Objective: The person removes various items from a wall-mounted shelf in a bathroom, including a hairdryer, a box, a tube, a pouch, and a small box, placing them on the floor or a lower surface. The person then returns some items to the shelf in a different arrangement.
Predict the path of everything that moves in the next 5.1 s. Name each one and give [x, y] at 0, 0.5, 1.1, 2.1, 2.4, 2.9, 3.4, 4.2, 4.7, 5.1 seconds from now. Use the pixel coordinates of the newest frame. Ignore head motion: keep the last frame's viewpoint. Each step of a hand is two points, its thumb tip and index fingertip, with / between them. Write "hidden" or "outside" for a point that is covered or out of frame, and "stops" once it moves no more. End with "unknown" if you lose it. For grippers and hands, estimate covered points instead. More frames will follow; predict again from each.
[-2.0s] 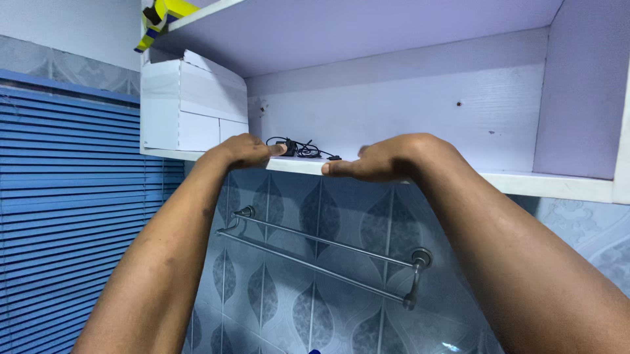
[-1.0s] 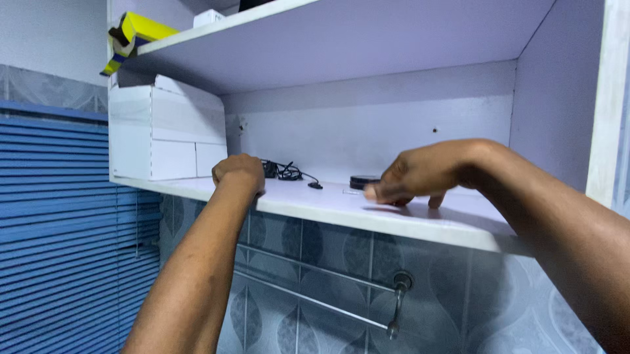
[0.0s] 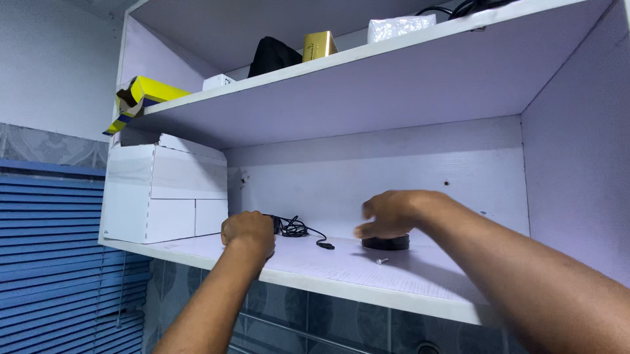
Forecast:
black power adapter with cord: [287, 227] [287, 227] [316, 243] [320, 262] [323, 251] [344, 258] [327, 249] [357, 280] outside outside
small metal nail: [382, 261] hidden hidden hidden hidden hidden [363, 252] hidden hidden hidden
left hand: [270, 243]/[258, 240] [326, 245]/[326, 229] [320, 221]/[317, 228] [298, 189]/[312, 195] [314, 189]/[293, 194] [312, 257]/[307, 237] [315, 212]/[302, 220] [313, 216]/[328, 233] outside outside
right hand: [357, 234]/[368, 217] [379, 253]/[369, 264] [396, 257]/[384, 254] [336, 232]/[340, 227] [369, 129]/[366, 130] [372, 167]/[362, 165] [366, 240]/[348, 241] [403, 269]/[386, 267] outside outside

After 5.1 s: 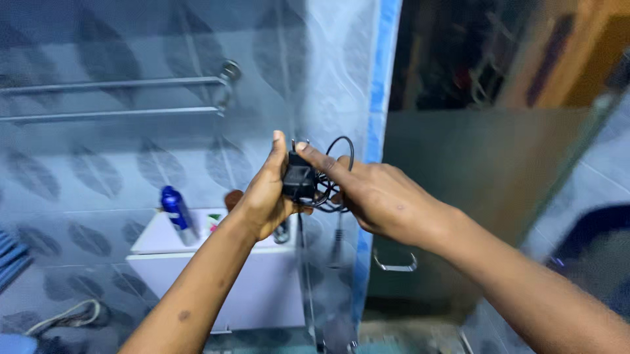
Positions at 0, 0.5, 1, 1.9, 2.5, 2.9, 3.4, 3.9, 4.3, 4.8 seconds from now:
black power adapter with cord: [309, 182] [356, 268] [396, 338] outside outside outside stops
left hand: [275, 132]/[317, 160] [343, 225]/[366, 251] [395, 302]/[406, 327] [368, 312]/[383, 328] [353, 318]/[367, 333] [352, 318]/[366, 333] [346, 322]/[360, 336] [331, 328]/[347, 341] [325, 329]/[341, 342] [304, 306]/[324, 312]
right hand: [355, 197]/[306, 143] [384, 288]/[376, 268] [421, 350]/[414, 338] outside outside outside outside outside outside [404, 322]/[399, 323]

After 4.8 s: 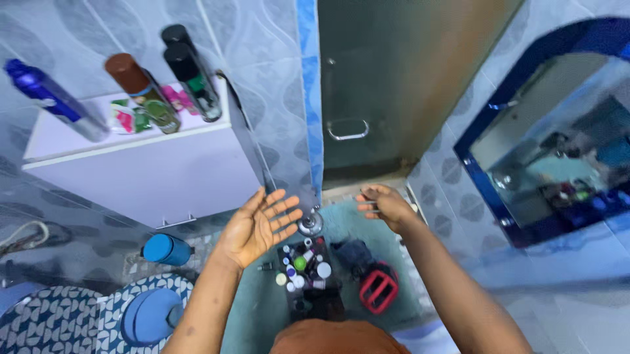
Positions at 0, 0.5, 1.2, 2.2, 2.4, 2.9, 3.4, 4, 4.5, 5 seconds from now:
left hand: [260, 189]/[284, 192] outside unknown
right hand: [366, 189]/[361, 191] [133, 25]/outside unknown

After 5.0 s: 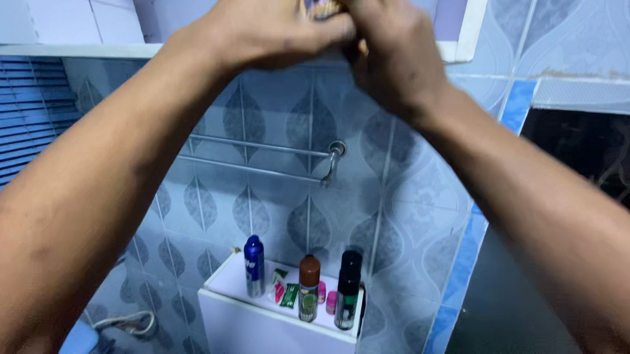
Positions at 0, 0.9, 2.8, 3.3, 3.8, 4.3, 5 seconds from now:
round shoe polish tin: [325, 9] [266, 298] [276, 293] [276, 293] [276, 293] hidden hidden
left hand: [344, 42]/[342, 35] [260, 291]/[268, 288] [256, 309]/[251, 310] [261, 156]/[218, 134] [303, 57]/[293, 80] [301, 64]/[292, 80] [283, 70]/[281, 91]
right hand: [343, 32]/[338, 5] [299, 298]/[286, 277] [336, 98]/[345, 104] [339, 99]/[359, 73] [330, 101]/[352, 82] [314, 88]/[352, 89] [339, 51]/[365, 44]

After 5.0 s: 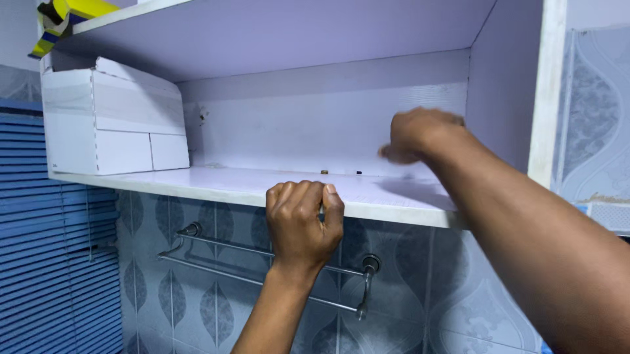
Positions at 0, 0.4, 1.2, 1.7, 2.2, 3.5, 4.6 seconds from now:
white cardboard box: [114, 120] [114, 120] [114, 120] [131, 105] [150, 110] [87, 172] hidden
white and green tube: hidden hidden hidden hidden hidden [249, 134] [363, 293]
left hand: [331, 186]/[326, 205] [338, 170]/[332, 187] [230, 161]/[200, 133] [163, 114]/[129, 70] [157, 91]/[128, 60] [110, 182]/[120, 176] outside
right hand: [381, 153]/[406, 143] [338, 165]/[357, 167] [234, 156]/[258, 177] [224, 165]/[218, 161] [236, 181]/[212, 165] [265, 158]/[276, 134] [374, 296]/[391, 265]

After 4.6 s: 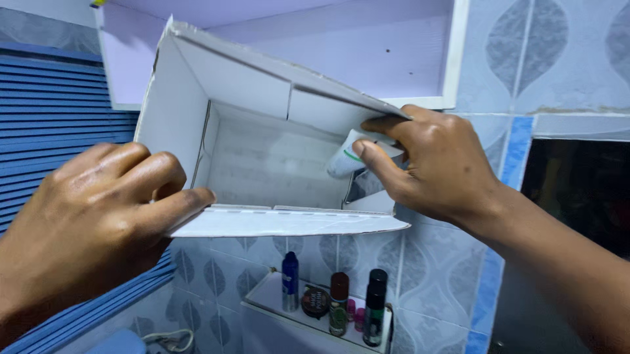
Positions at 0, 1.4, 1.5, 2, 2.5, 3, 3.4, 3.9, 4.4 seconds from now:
white cardboard box: [273, 143] [401, 244] [406, 255] [424, 300] outside outside outside outside outside
white and green tube: [351, 155] [449, 270] [449, 289] [462, 329] [433, 351] [428, 334] [427, 322] [419, 339] [417, 349]
left hand: [182, 214]/[200, 203] [323, 289]/[359, 274] [327, 288]/[362, 276] [366, 347]/[365, 318] [394, 305]/[394, 255] [368, 299]/[366, 292] [377, 288]/[379, 282] [373, 319]/[371, 307] [369, 327]/[372, 322]
right hand: [359, 152]/[377, 139] [465, 302]/[471, 301] [469, 317]/[469, 312] [503, 317]/[503, 304] [466, 331]/[462, 323] [478, 298]/[477, 283] [418, 310]/[457, 314] [431, 321]/[445, 320] [442, 331]/[440, 336]

